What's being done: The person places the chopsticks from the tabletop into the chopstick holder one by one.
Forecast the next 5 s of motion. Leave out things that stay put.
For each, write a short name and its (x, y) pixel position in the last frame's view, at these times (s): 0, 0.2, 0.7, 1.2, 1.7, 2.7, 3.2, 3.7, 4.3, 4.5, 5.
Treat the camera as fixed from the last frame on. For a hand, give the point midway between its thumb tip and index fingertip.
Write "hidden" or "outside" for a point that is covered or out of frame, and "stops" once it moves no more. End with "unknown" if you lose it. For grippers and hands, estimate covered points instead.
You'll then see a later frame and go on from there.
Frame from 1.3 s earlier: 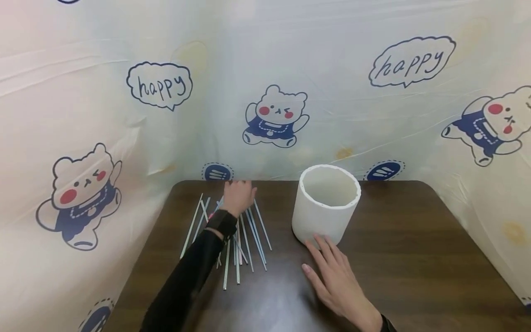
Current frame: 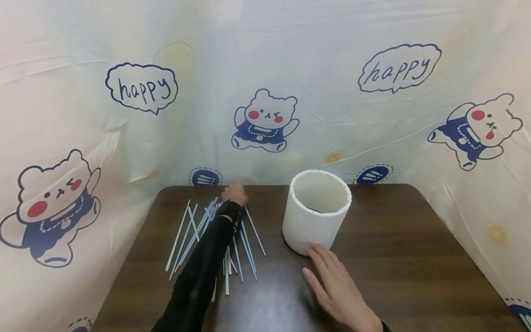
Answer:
light blue straw-like chopstick: (254, 228) (253, 225) (252, 220) (241, 201) (250, 186) (320, 196) (318, 206) (318, 208) (321, 213) stops
left hand: (241, 195) (239, 192) (237, 180) (235, 156) (264, 136) (322, 198) (321, 207) (320, 210) (322, 215) (320, 210) (254, 179)
right hand: (305, 262) (305, 261) (305, 256) (294, 249) (282, 210) (315, 206) (318, 209) (318, 214) (321, 220) (323, 218) (321, 233)

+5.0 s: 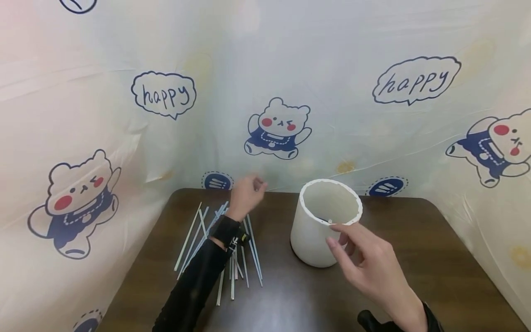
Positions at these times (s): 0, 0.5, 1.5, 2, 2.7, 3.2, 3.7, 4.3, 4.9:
light blue straw-like chopstick: (255, 247) (255, 247) (256, 231) (248, 200) (265, 224) (280, 246) (302, 220) (320, 217) (322, 220)
left hand: (264, 184) (246, 211) (248, 185) (237, 159) (244, 209) (264, 251) (298, 226) (317, 219) (320, 220)
right hand: (328, 241) (297, 270) (305, 260) (312, 246) (289, 241) (290, 244) (308, 216) (315, 220) (318, 222)

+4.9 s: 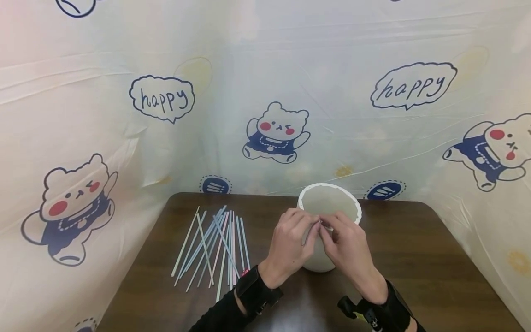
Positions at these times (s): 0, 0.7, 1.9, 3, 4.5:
light blue straw-like chopstick: (246, 251) (246, 251) (247, 256) (248, 251) (297, 262)
left hand: (319, 224) (306, 218) (241, 218) (244, 209) (302, 263)
right hand: (318, 226) (322, 227) (296, 254) (303, 253) (296, 265)

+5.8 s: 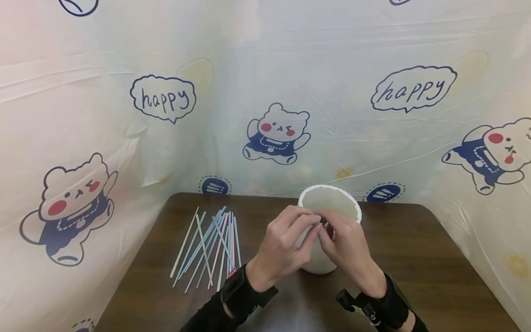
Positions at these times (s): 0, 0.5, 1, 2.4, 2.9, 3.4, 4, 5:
light blue straw-like chopstick: (238, 251) (238, 251) (238, 251) (238, 251) (238, 251) (250, 256) (250, 257) (256, 218)
left hand: (319, 226) (318, 225) (318, 223) (235, 216) (234, 220) (236, 221) (227, 214) (224, 179)
right hand: (315, 223) (315, 226) (319, 227) (298, 256) (282, 278) (280, 285) (287, 271) (284, 252)

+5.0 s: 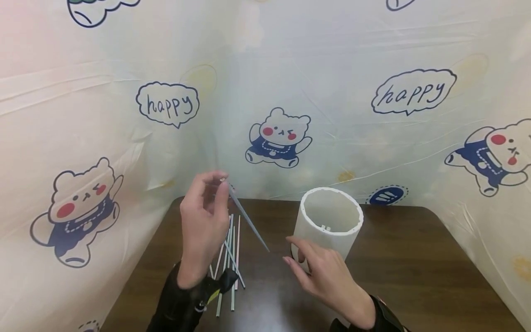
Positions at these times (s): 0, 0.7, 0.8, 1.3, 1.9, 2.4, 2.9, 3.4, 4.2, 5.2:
light blue straw-like chopstick: hidden (273, 249) (277, 248) (299, 228) (311, 224) (318, 225) (317, 226) hidden hidden hidden
light blue straw-like chopstick: (232, 259) (232, 259) (232, 259) (232, 259) (232, 259) (232, 259) (232, 259) (232, 259) (232, 259) (228, 246)
left hand: (224, 181) (251, 248) (254, 252) (290, 229) (310, 226) (317, 228) (314, 227) (244, 204) (210, 222) (210, 204)
right hand: (284, 254) (291, 247) (297, 239) (307, 223) (309, 227) (315, 228) (315, 229) (304, 237) (278, 268) (285, 264)

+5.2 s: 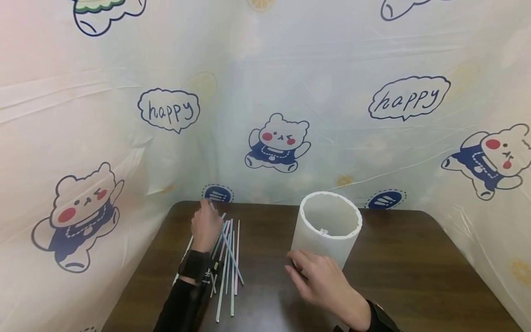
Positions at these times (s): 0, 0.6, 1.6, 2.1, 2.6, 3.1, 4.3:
light blue straw-like chopstick: (229, 248) (249, 236) (293, 276) (309, 237) (317, 224) (318, 222) hidden
left hand: (210, 208) (232, 200) (290, 303) (304, 256) (314, 230) (312, 225) (266, 205)
right hand: (285, 267) (278, 256) (291, 257) (308, 228) (310, 225) (313, 227) (307, 239)

